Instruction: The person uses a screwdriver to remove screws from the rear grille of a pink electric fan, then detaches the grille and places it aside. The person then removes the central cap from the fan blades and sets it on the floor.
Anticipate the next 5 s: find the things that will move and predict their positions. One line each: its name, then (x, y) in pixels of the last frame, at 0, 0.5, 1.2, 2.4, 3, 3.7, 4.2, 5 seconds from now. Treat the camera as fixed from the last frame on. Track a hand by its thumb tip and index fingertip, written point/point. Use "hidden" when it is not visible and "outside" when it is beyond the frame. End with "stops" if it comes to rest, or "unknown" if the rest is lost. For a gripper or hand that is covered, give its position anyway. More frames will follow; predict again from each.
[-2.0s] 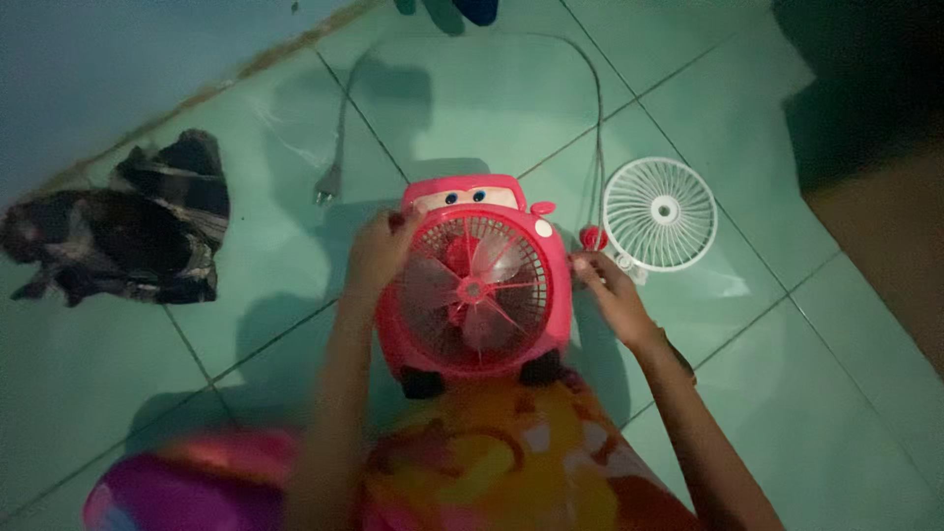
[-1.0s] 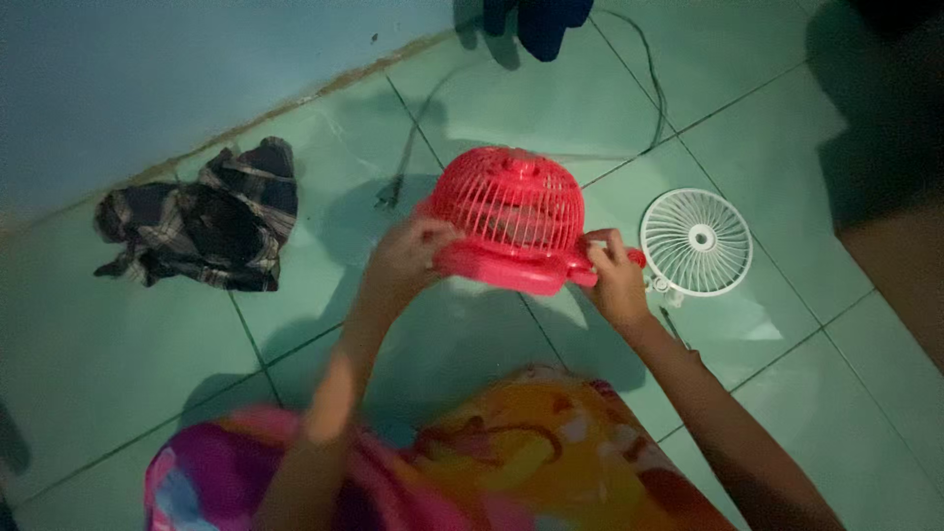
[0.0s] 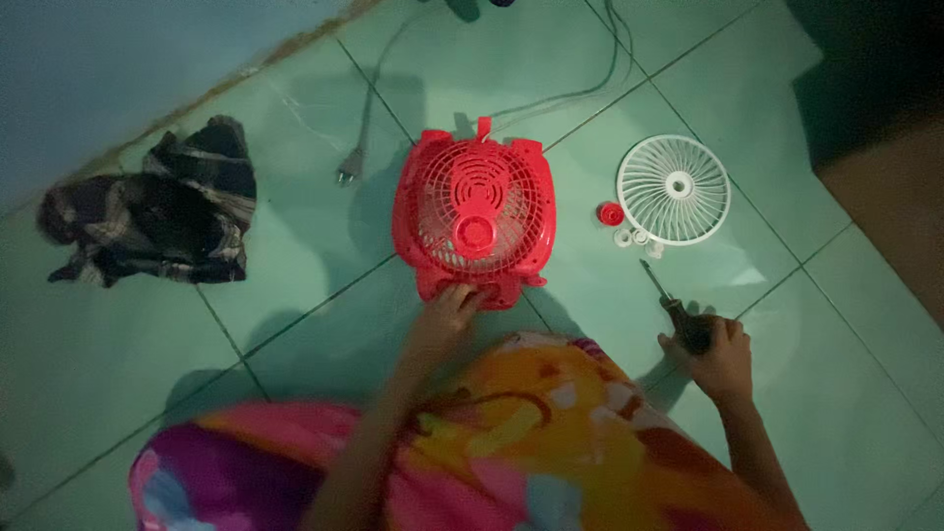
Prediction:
black and yellow screwdriver: (681, 319) (672, 314) (583, 272) (554, 272) (560, 277) (553, 275) (569, 280) (557, 271)
right hand: (664, 347)/(701, 325) (681, 328)/(675, 319) (577, 268)/(605, 268) (539, 272)/(564, 267) (563, 255)/(593, 258) (553, 278)/(567, 256) (571, 257)/(611, 278) (555, 283)/(556, 254)

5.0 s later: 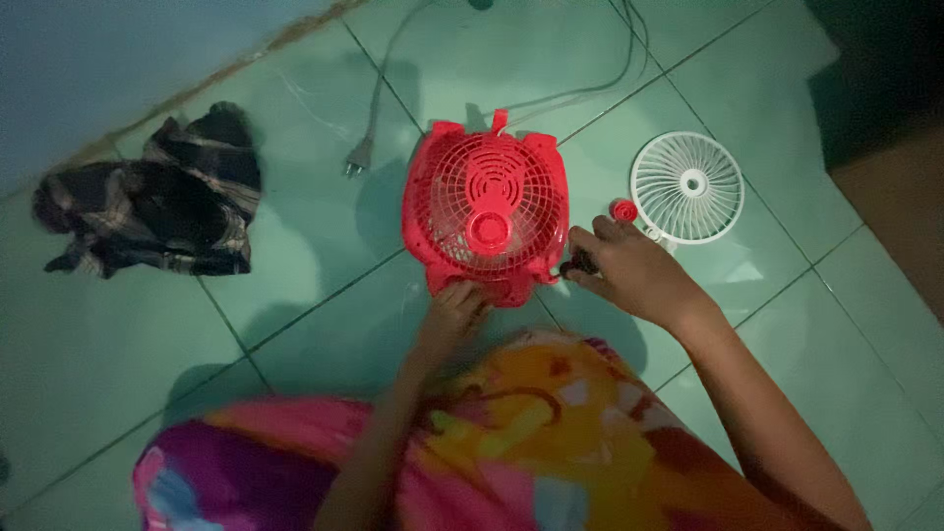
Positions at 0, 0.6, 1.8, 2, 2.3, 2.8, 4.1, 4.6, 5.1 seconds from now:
left hand: (488, 309)/(485, 297) (485, 308)/(481, 297) (489, 304)/(508, 278) (506, 221)/(512, 203) (518, 176)/(523, 144) (518, 165)/(514, 118) (516, 159)/(481, 117) (511, 162)/(472, 125) (510, 159)/(476, 124)
right hand: (569, 276)/(570, 247) (570, 289)/(580, 259) (576, 262)/(589, 247) (590, 238)/(610, 238) (578, 261)/(604, 239) (577, 251)/(597, 241) (576, 297)/(593, 263) (587, 295)/(579, 263) (573, 269)/(588, 237)

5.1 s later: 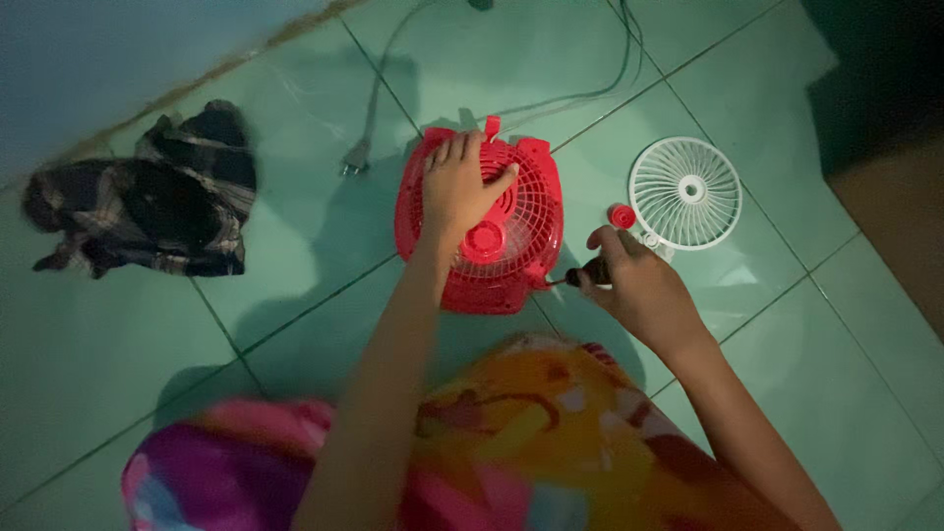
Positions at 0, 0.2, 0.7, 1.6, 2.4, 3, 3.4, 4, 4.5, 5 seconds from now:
left hand: (514, 169)/(479, 135) (515, 168)/(478, 113) (510, 170)/(472, 132) (511, 161)/(473, 136) (510, 156)/(470, 138) (511, 154)/(471, 140) (512, 157)/(472, 140) (512, 152)/(467, 105) (509, 154)/(473, 132) (509, 156)/(470, 141)
right hand: (578, 281)/(593, 249) (575, 303)/(581, 269) (583, 296)/(593, 262) (592, 290)/(612, 271) (580, 287)/(603, 278) (588, 283)/(611, 278) (581, 285)/(607, 271) (589, 279)/(610, 276) (584, 288)/(605, 273) (589, 301)/(603, 266)

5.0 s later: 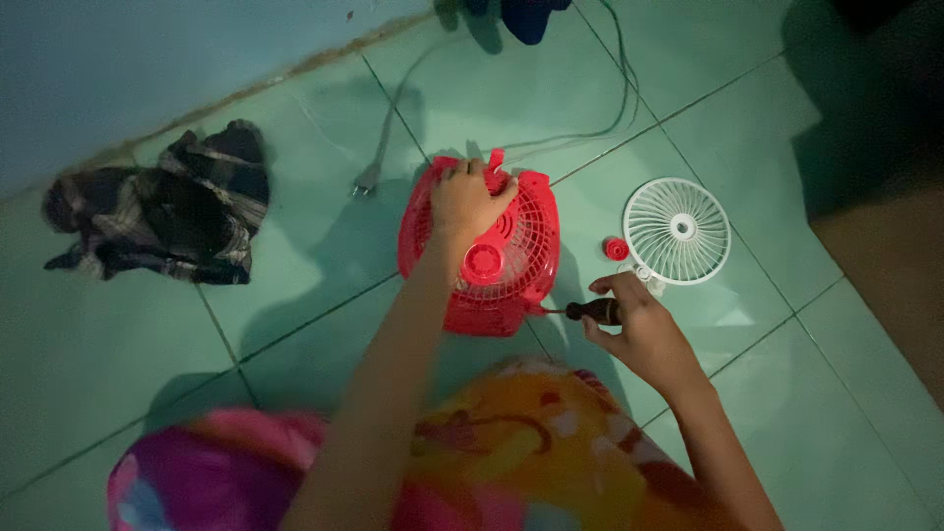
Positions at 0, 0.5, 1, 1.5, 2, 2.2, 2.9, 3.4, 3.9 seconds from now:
black and yellow screwdriver: (587, 311) (588, 310) (580, 303) (576, 303) (581, 298) (580, 301) (567, 304) (565, 294) (572, 291)
left hand: (512, 183)/(475, 167) (514, 180)/(464, 128) (514, 179)/(467, 132) (512, 179)/(477, 161) (510, 182)/(473, 161) (515, 178)/(468, 126) (513, 178)/(472, 151) (513, 180)/(474, 163) (511, 180)/(473, 162)
right hand: (584, 324)/(598, 291) (591, 322)/(613, 296) (581, 313)/(594, 291) (567, 319)/(582, 289) (577, 301)/(601, 281) (574, 314)/(592, 282) (568, 322)/(573, 292) (546, 294)/(571, 283) (567, 297)/(578, 270)

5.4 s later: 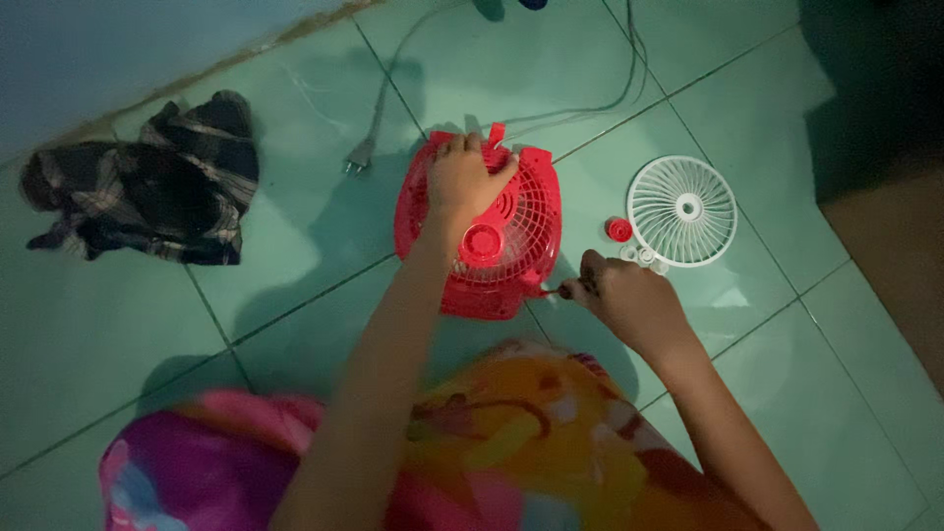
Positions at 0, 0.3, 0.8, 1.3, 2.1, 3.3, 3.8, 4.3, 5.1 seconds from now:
black and yellow screwdriver: (572, 289) (557, 282) (563, 284) (570, 287) (573, 283) (552, 276) (581, 286) (574, 284) (582, 286)
left hand: (515, 160)/(473, 139) (512, 159)/(468, 134) (512, 159)/(471, 140) (511, 160)/(472, 143) (513, 159)/(472, 139) (505, 155)/(464, 137) (502, 166)/(449, 139) (503, 162)/(446, 113) (503, 162)/(458, 139)
right hand: (569, 290)/(592, 281) (553, 294)/(557, 271) (562, 277)/(579, 257) (572, 262)/(596, 253) (573, 272)/(591, 253) (545, 281)/(557, 262) (579, 297)/(594, 265) (568, 292)/(585, 260) (582, 295)/(604, 284)

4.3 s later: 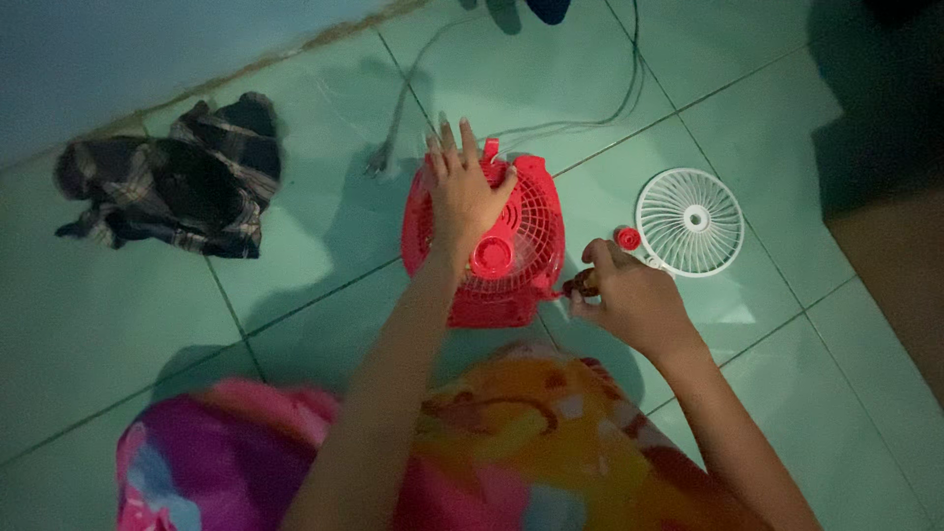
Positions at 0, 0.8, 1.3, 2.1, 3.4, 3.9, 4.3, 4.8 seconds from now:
black and yellow screwdriver: (580, 285) (588, 288) (593, 291) (589, 279) (587, 286) (594, 284) stops
left hand: (514, 168)/(461, 120) (513, 169)/(471, 145) (515, 171)/(459, 123) (511, 168)/(461, 114) (511, 169)/(471, 119) (512, 168)/(467, 133) (513, 168)/(464, 125) (509, 167)/(470, 143)
right hand: (574, 293)/(591, 262) (587, 296)/(609, 286) (600, 278)/(614, 269) (582, 292)/(604, 261) (575, 280)/(590, 268) (596, 282)/(627, 272) (615, 275)/(616, 257) (589, 280)/(620, 270)

